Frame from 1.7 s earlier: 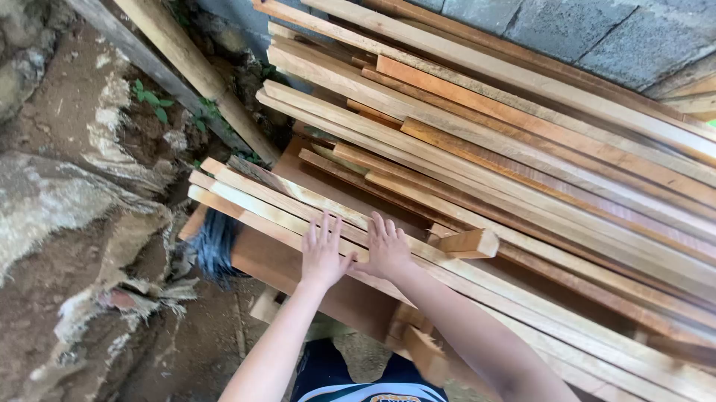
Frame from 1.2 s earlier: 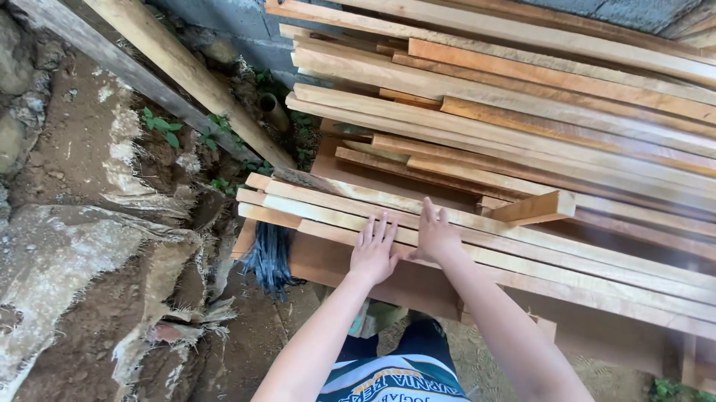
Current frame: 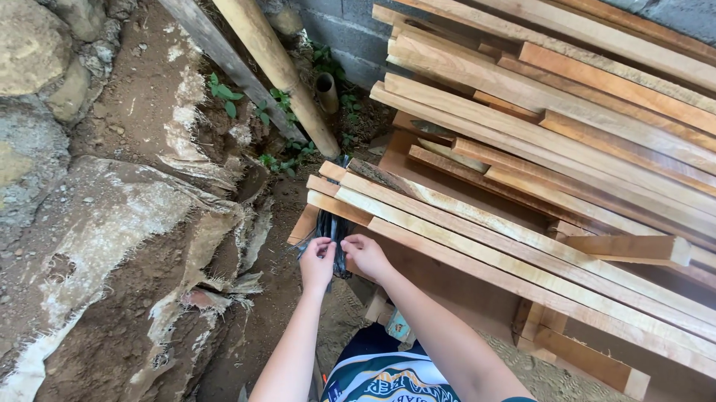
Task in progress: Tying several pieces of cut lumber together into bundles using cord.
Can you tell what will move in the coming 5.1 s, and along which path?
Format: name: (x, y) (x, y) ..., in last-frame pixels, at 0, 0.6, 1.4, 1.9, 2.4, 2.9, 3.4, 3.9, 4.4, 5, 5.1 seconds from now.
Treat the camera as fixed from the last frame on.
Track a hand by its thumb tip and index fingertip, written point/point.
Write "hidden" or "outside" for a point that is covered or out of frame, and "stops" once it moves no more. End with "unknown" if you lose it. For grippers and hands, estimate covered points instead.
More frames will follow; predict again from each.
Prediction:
dark plastic cord strip: (341, 240) (353, 237) (471, 221) (529, 204) (496, 221) (550, 276) (553, 276) (566, 293) (582, 242) (561, 249) (562, 251)
left hand: (335, 245)/(331, 242) (335, 248)/(335, 244) (339, 249)/(335, 245) (421, 270)/(413, 270) (472, 273)/(475, 262) (466, 275)/(474, 266) (479, 296)/(484, 286) (522, 310)/(518, 309) (545, 320)/(545, 321) (579, 266)/(569, 253) (585, 262)/(581, 256)
right hand: (343, 243)/(344, 241) (362, 250)/(355, 249) (478, 232)/(472, 231) (525, 210)/(519, 200) (495, 228)/(490, 219) (504, 212)/(502, 229) (510, 219)/(521, 238) (589, 287)/(572, 270) (593, 260)/(588, 262) (575, 253)/(567, 259) (571, 251)/(561, 256)

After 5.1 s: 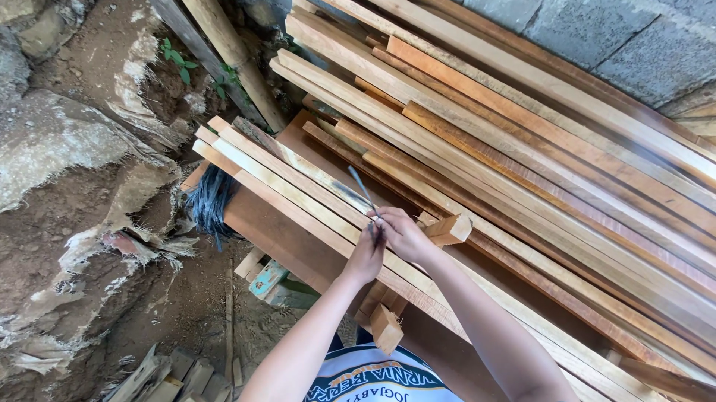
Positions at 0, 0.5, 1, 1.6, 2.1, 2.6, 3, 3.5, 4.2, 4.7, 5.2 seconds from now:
dark plastic cord strip: (374, 223) (371, 224) (393, 219) (387, 235) (392, 230) (385, 238) (385, 233) (383, 238) (387, 237) (391, 232) (396, 228)
left hand: (387, 235)/(391, 232) (376, 226)/(393, 230) (396, 237)/(394, 253) (414, 204)/(400, 213) (407, 205)/(395, 209) (394, 226)/(391, 230) (390, 222)/(389, 229) (391, 227)/(387, 227) (392, 222)/(390, 224) (413, 205)/(395, 214) (398, 225)/(396, 241)
right hand: (379, 223)/(376, 229) (394, 226)/(387, 213) (401, 214)/(401, 211) (399, 222)/(394, 220) (404, 217)/(398, 221) (397, 213)/(396, 218) (395, 225)/(392, 217) (399, 230)/(395, 231) (400, 221)/(396, 220) (406, 205)/(402, 213) (406, 210)/(405, 219)

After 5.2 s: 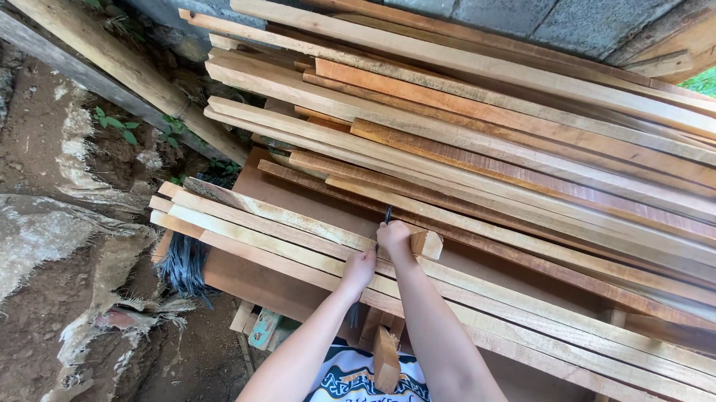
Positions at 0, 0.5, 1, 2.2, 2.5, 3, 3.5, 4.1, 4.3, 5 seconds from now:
dark plastic cord strip: (376, 250) (371, 260) (371, 257) (378, 244) (375, 248) (369, 270) stops
left hand: (373, 253)/(377, 267) (375, 222)/(378, 237) (372, 221)/(373, 231) (374, 247)/(374, 256) (374, 249)/(374, 260) (374, 254)/(376, 264) (381, 254)/(378, 266) (376, 252)/(378, 268) stops
right hand: (382, 225)/(385, 234) (380, 233)/(383, 234) (381, 222)/(373, 232) (375, 223)/(379, 231) (379, 229)/(382, 235) (379, 234)/(380, 237) (379, 236)/(381, 238) (379, 231)/(382, 236) (380, 233)/(383, 237) (366, 236)/(373, 249)

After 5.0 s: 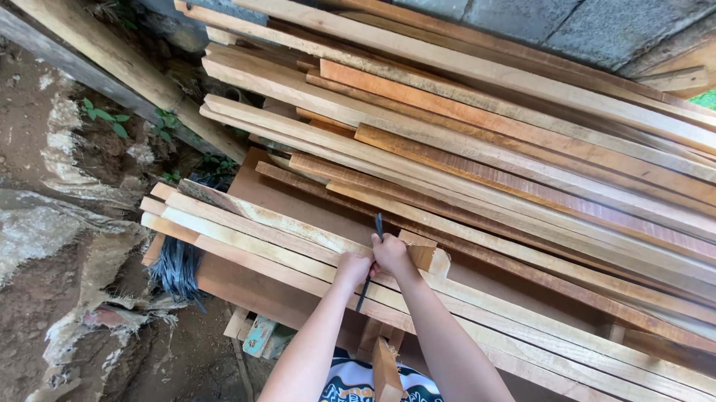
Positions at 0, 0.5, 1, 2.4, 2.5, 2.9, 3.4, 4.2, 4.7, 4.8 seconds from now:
dark plastic cord strip: (368, 277) (367, 281) (368, 278) (365, 276) (367, 274) (370, 263) (368, 268) (375, 275) (374, 258) (374, 254)
left hand: (375, 257)/(376, 270) (377, 258)/(377, 271) (377, 256)/(377, 272) (373, 246)/(375, 261) (372, 243)/(371, 262) (372, 256)/(371, 270) (349, 271)/(353, 292) (367, 301)/(370, 324) (347, 221)/(347, 220) (356, 209)/(356, 209)
right hand: (366, 239)/(372, 252) (378, 250)/(372, 255) (375, 247)/(376, 248) (375, 238)/(371, 243) (377, 242)/(372, 248) (376, 237)/(380, 242) (378, 236)/(384, 240) (385, 230)/(384, 235) (376, 225)/(382, 223) (371, 230)/(374, 234)

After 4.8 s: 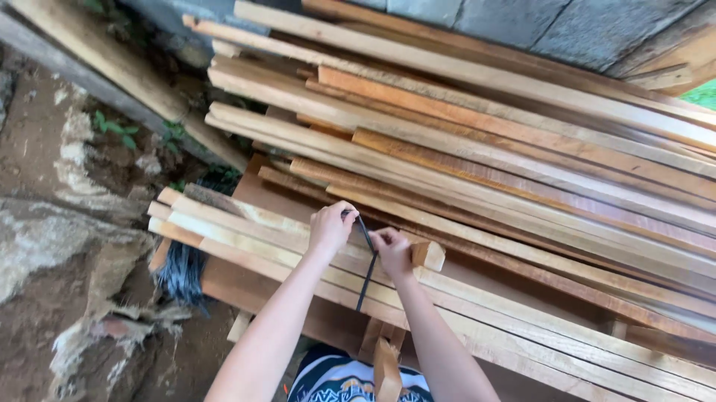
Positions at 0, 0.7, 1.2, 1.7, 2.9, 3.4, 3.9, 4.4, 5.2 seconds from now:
left hand: (353, 215)/(353, 215) (369, 238)/(371, 233) (363, 249)/(363, 247) (370, 247)/(368, 245) (371, 250)/(370, 247) (370, 246)/(369, 245) (368, 242)/(362, 238) (361, 241)/(357, 239) (376, 246)/(372, 244)
right hand: (369, 236)/(372, 239) (376, 236)/(370, 241) (372, 236)/(372, 241) (372, 236)/(380, 239) (372, 260)/(378, 260) (379, 253)/(381, 249) (379, 266)/(385, 270) (384, 278)/(387, 275) (380, 229)/(373, 231)

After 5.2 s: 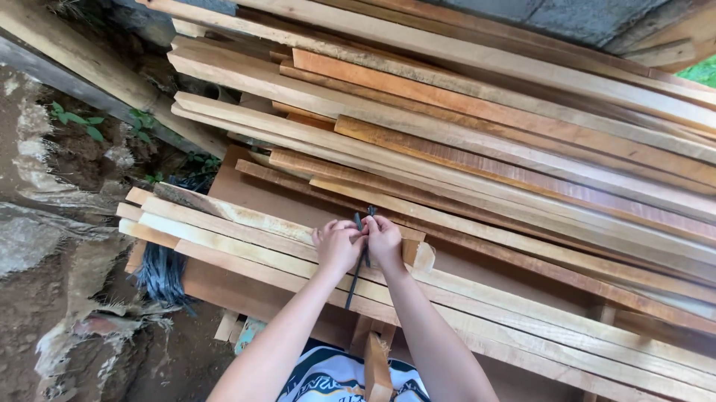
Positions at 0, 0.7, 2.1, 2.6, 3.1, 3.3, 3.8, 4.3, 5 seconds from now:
dark plastic cord strip: (361, 255) (363, 257) (345, 272) stops
dark plastic cord strip: hidden hidden hidden hidden hidden hidden hidden (175, 287) (221, 275)
left hand: (367, 239)/(362, 237) (372, 241)/(362, 241) (292, 304)/(319, 295) (290, 294)/(320, 294) (307, 298)/(315, 304) (307, 294)/(312, 300) (185, 307)/(188, 302) (151, 296)/(160, 291) (165, 295)/(172, 287)
right hand: (370, 219)/(363, 223) (364, 211)/(359, 210) (318, 251)/(352, 248) (319, 249)/(350, 242) (334, 248)/(334, 235) (292, 264)/(294, 257) (170, 288)/(177, 280) (168, 284)/(189, 280) (212, 284)/(231, 276)

